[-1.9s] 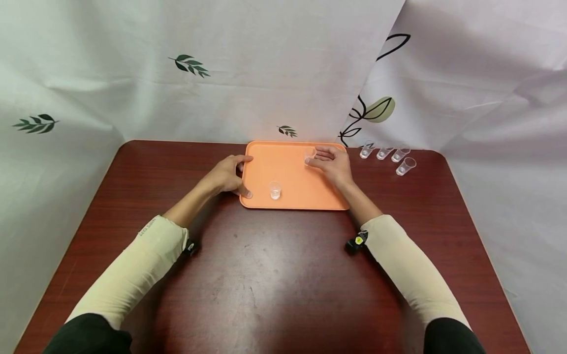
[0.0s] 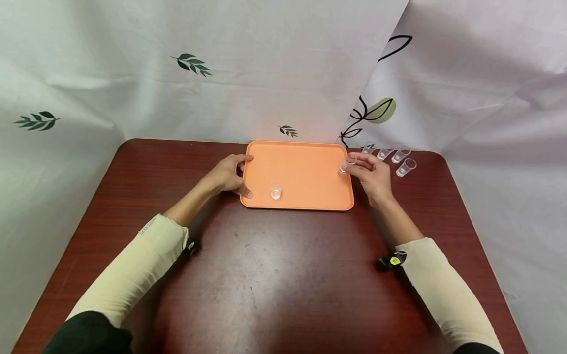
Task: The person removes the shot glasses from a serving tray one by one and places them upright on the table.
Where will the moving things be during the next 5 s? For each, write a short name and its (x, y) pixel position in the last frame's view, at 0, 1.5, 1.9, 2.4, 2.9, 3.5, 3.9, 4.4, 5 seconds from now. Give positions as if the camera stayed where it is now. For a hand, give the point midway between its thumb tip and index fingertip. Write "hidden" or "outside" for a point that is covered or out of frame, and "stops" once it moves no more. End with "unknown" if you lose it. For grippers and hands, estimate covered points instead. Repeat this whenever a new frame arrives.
clear shot glass: (346, 166) (390, 166) stops
right hand: (343, 159) (387, 162) (388, 162) (391, 170) (379, 177) (345, 174) (325, 179) (299, 186) (279, 191)

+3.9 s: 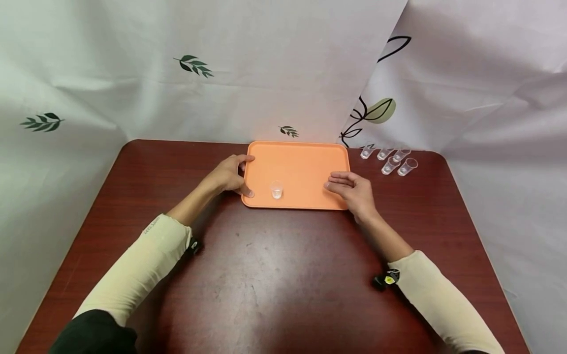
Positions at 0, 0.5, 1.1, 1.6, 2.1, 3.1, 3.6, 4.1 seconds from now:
clear shot glass: (277, 191) (277, 191) (277, 191) (277, 190) (278, 190) (302, 187) (324, 180) (347, 171)
right hand: (325, 179) (300, 185) (280, 190) (271, 190) (272, 191) (298, 186) (322, 177) (346, 165)

